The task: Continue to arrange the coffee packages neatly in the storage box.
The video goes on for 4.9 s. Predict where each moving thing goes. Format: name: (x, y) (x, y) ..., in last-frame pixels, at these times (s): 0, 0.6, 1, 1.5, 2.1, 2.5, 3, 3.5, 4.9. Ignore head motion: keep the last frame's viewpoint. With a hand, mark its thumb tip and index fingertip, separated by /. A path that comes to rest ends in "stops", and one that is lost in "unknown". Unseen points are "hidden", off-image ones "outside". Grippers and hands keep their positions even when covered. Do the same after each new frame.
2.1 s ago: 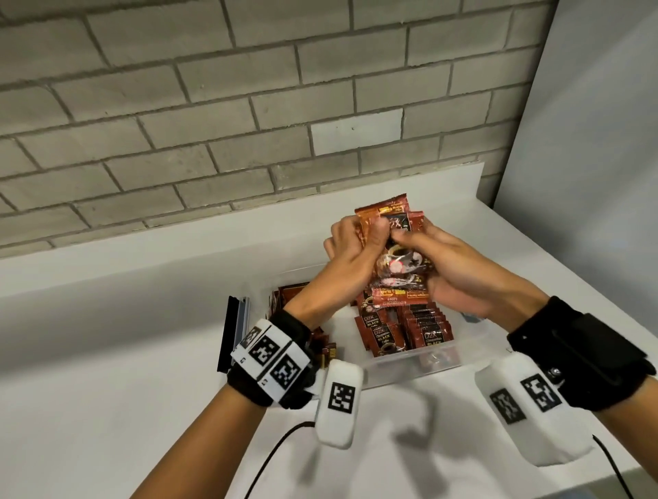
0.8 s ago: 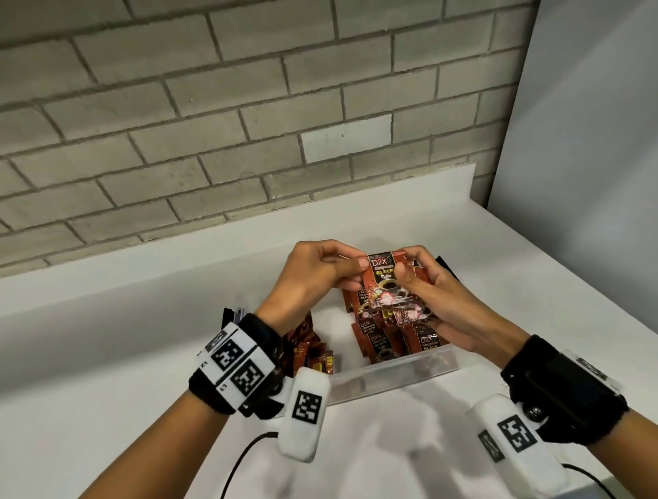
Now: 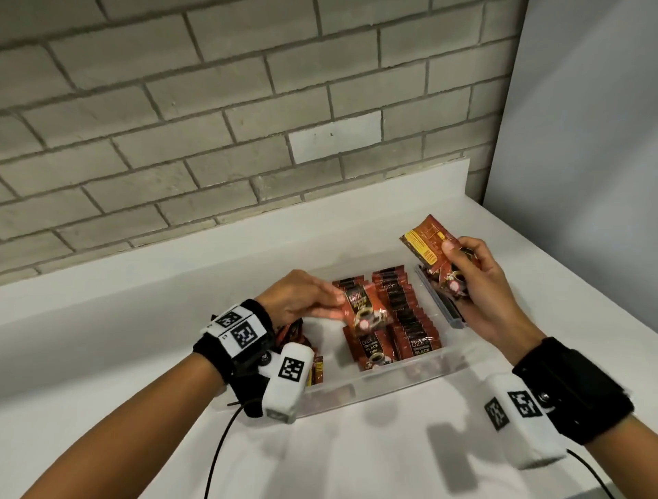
stack of red coffee sachets: (437, 255) (424, 270) (410, 284) (414, 291) (419, 286) (411, 287) (406, 289) (413, 292) (402, 288)
red coffee sachet: (366, 308) (375, 346) (370, 347) (370, 347) hidden hidden hidden hidden hidden
red coffee sachet: hidden hidden (390, 279) (381, 279) (369, 342) (372, 345) (366, 349) (366, 349) hidden
red coffee sachet: hidden hidden hidden hidden hidden hidden (396, 292) (373, 289) (360, 353)
left hand: (342, 302)/(344, 299) (360, 337)/(356, 334) (384, 257)/(379, 262) (389, 276)/(383, 275) (353, 344)/(355, 342) (356, 347)/(357, 347) (386, 284)/(374, 285) (362, 294)/(358, 291) (387, 321)/(369, 265)
right hand: (446, 243)/(449, 240) (432, 258)/(437, 253) (406, 267)/(414, 262) (403, 263)/(398, 264) (419, 272)/(404, 265) (408, 273)/(402, 260) (400, 279)/(398, 261) (402, 282)/(397, 266) (402, 287)/(399, 263)

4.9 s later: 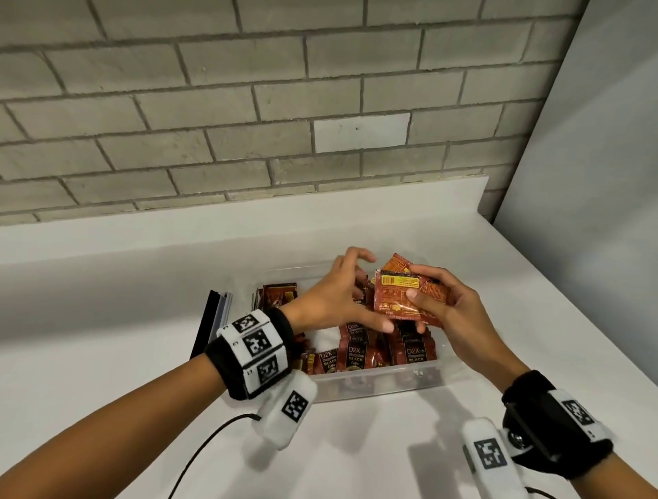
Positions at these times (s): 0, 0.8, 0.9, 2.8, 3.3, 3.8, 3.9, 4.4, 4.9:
stack of red coffee sachets: (409, 293) (421, 282) (421, 281) (420, 284) (420, 285) (420, 284) (419, 284) (418, 285) (400, 298)
red coffee sachet: hidden (349, 302) (348, 332) (370, 357) (366, 353) (366, 352) (366, 352) (344, 348) (348, 322)
left hand: (389, 324)/(379, 265) (331, 293)/(331, 290) (333, 319)/(335, 317) (377, 354)/(363, 349) (369, 370)/(355, 336) (372, 373)/(352, 354) (370, 371)/(354, 349) (346, 354)/(341, 329) (352, 320)/(349, 307)
right hand: (410, 292)/(409, 267) (426, 283)/(427, 261) (428, 283)/(429, 261) (425, 283)/(427, 262) (425, 283)/(427, 262) (425, 284)/(427, 261) (425, 284)/(426, 262) (424, 285)/(426, 261) (404, 302)/(401, 270)

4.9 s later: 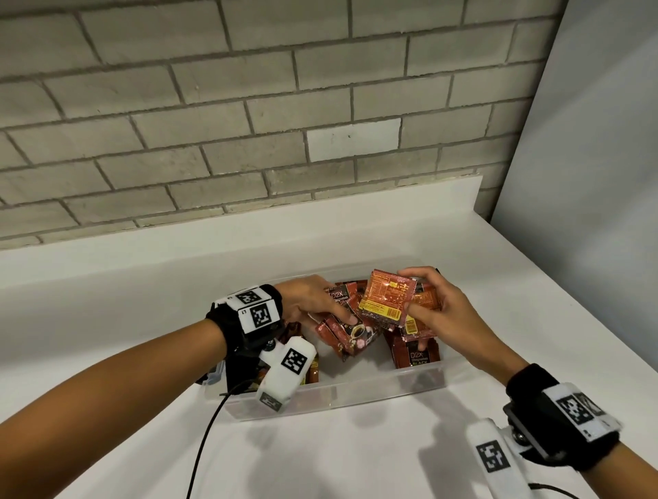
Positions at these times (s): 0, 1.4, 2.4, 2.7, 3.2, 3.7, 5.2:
stack of red coffee sachets: (399, 301) (423, 287) (421, 289) (421, 289) (413, 297) (405, 312) (428, 299)
red coffee sachet: (350, 328) (365, 355) hidden hidden hidden hidden hidden
red coffee sachet: hidden hidden hidden hidden (393, 285) (365, 293) (364, 353)
left hand: (353, 326)/(349, 312) (344, 317)/(320, 282) (346, 326)/(364, 323) (344, 339)/(360, 330) (378, 298)/(370, 291) (360, 294)/(353, 278) (358, 357)/(353, 353)
right hand: (402, 305)/(398, 273) (429, 290)/(432, 268) (429, 290)/(431, 268) (429, 289)/(432, 268) (411, 294)/(409, 272) (385, 301)/(384, 283) (425, 290)/(422, 277)

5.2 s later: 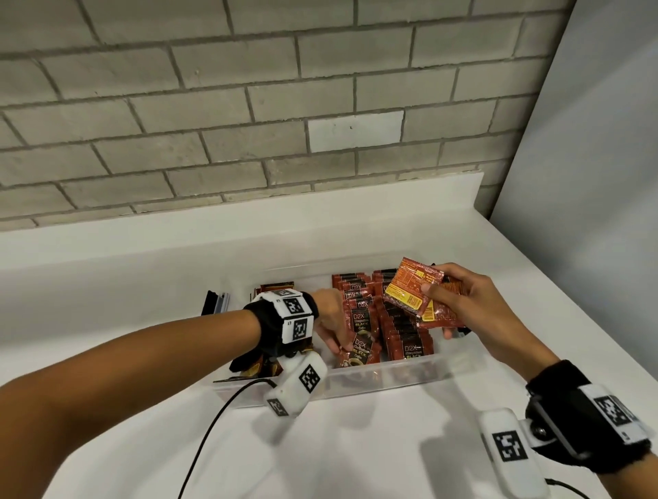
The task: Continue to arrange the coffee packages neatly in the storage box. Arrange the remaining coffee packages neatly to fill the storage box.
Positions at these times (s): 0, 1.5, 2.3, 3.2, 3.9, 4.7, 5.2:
stack of red coffee sachets: (424, 293) (421, 307) (405, 300) (417, 305) (383, 317) hidden hidden
red coffee sachet: hidden hidden hidden (371, 321) (364, 346) hidden hidden
left hand: (352, 349)/(347, 344) (361, 300)/(361, 298) (372, 289)/(377, 270) (356, 321)/(356, 323) (334, 344)/(339, 342) (330, 325)/(343, 321) (333, 352)/(348, 352)
right hand: (421, 284)/(419, 270) (412, 286)/(397, 278) (405, 292)/(405, 282) (420, 288)/(409, 280) (393, 311)/(393, 305) (362, 319)/(345, 300) (367, 321)/(360, 286)

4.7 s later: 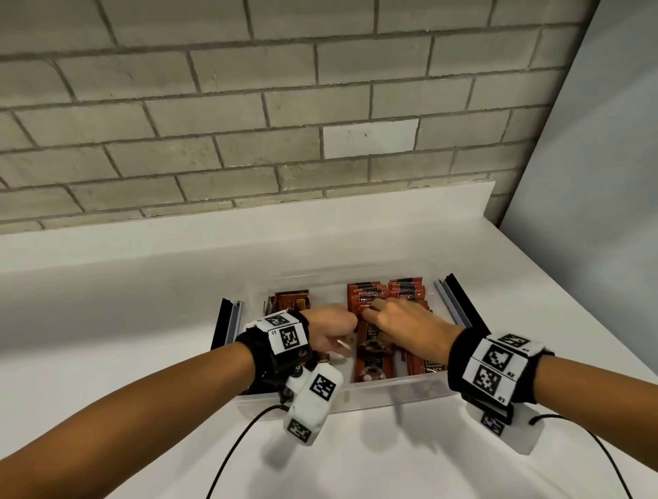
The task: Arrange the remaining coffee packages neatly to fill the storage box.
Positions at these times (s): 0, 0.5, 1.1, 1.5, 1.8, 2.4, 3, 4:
left hand: (347, 335)/(362, 331) (352, 364)/(365, 363) (355, 399)/(358, 398) (352, 377)/(374, 365) (355, 376)/(370, 358) (351, 358)/(395, 337) (343, 358)/(377, 344) (369, 322)/(389, 307)
right hand: (380, 329)/(362, 310) (385, 331)/(377, 295) (385, 324)/(372, 294) (383, 326)/(385, 304) (411, 320)/(412, 320) (396, 327)/(402, 322) (389, 352)/(393, 347) (386, 347)/(382, 355)

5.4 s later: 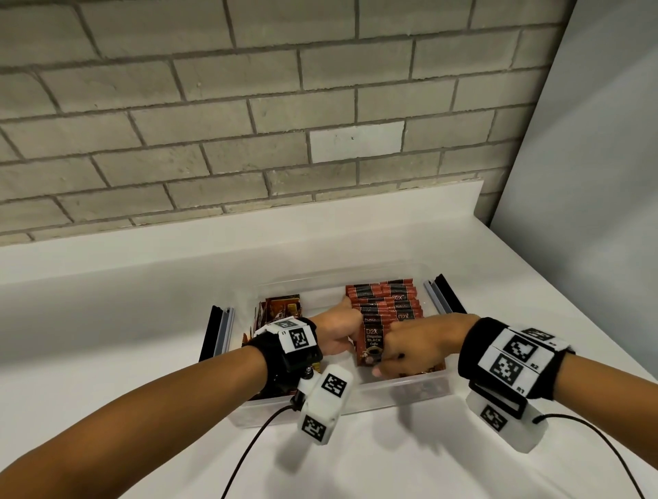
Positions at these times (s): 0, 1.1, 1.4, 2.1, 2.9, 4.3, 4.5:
bunch of red and yellow coffee sachets: hidden hidden (286, 364) (275, 361) (274, 299) (327, 358) (338, 354)
left hand: (359, 331)/(381, 311) (354, 355)/(363, 343) (300, 315)/(313, 303) (259, 345)/(281, 338) (244, 283)/(256, 281) (312, 315)/(338, 305) (312, 314)/(349, 310)
right hand: (373, 366)/(405, 367) (381, 361)/(391, 368) (334, 344)/(330, 346) (283, 377)/(280, 374) (292, 297)/(291, 287) (327, 357)/(345, 294) (346, 334)/(349, 298)

